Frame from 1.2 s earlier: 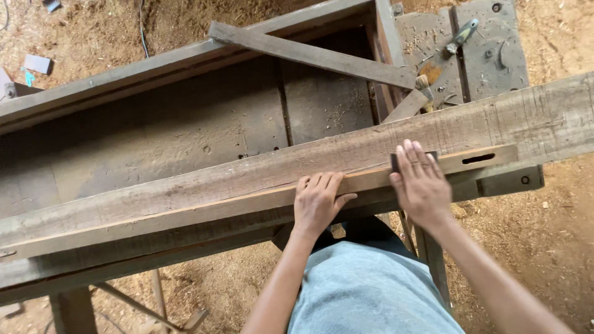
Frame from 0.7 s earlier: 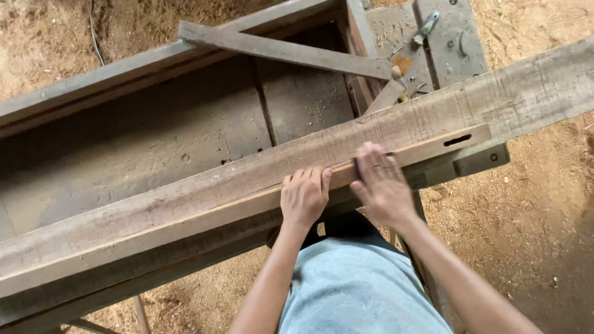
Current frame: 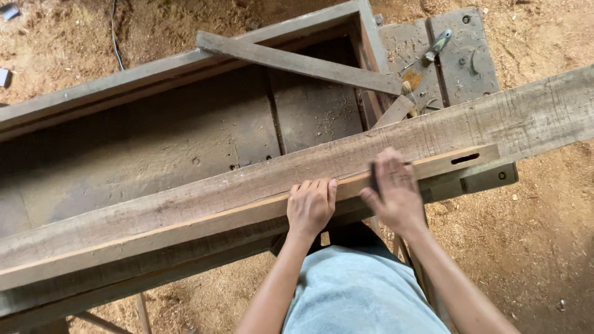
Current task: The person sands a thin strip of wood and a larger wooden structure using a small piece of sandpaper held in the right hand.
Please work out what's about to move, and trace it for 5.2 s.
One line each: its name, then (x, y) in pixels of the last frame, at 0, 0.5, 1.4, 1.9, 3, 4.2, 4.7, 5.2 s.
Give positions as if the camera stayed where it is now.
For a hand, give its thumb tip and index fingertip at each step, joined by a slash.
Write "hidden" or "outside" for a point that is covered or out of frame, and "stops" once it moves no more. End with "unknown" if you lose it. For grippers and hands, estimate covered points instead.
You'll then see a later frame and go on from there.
small dark piece of sandpaper: (389, 173) (358, 186) (365, 174) (358, 171) hidden (338, 188) (338, 185) (337, 182)
left hand: (334, 183)/(329, 189) (331, 181)/(325, 187) (321, 175)/(317, 180) (320, 175)/(314, 181) (310, 180)/(306, 185) (306, 181)/(303, 188) (298, 183)/(296, 187) (293, 182)/(293, 187)
right hand: (355, 194)/(375, 157) (348, 202)/(362, 162) (353, 186)/(352, 158) (343, 179)/(346, 152) (337, 178)/(334, 153) (329, 185)/(329, 157) (329, 181)/(333, 153) (330, 181)/(325, 156)

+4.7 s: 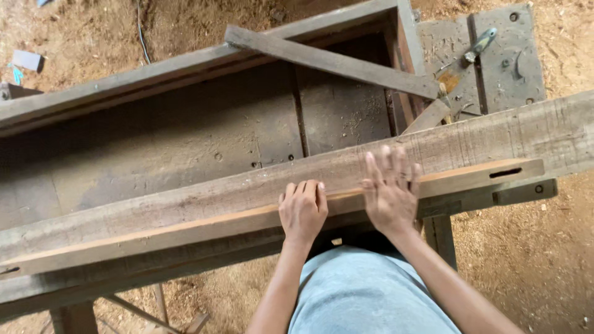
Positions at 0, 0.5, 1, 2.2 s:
right hand: (354, 185)/(360, 156) (354, 185)/(351, 159) (366, 175)/(371, 147) (344, 179)/(344, 155)

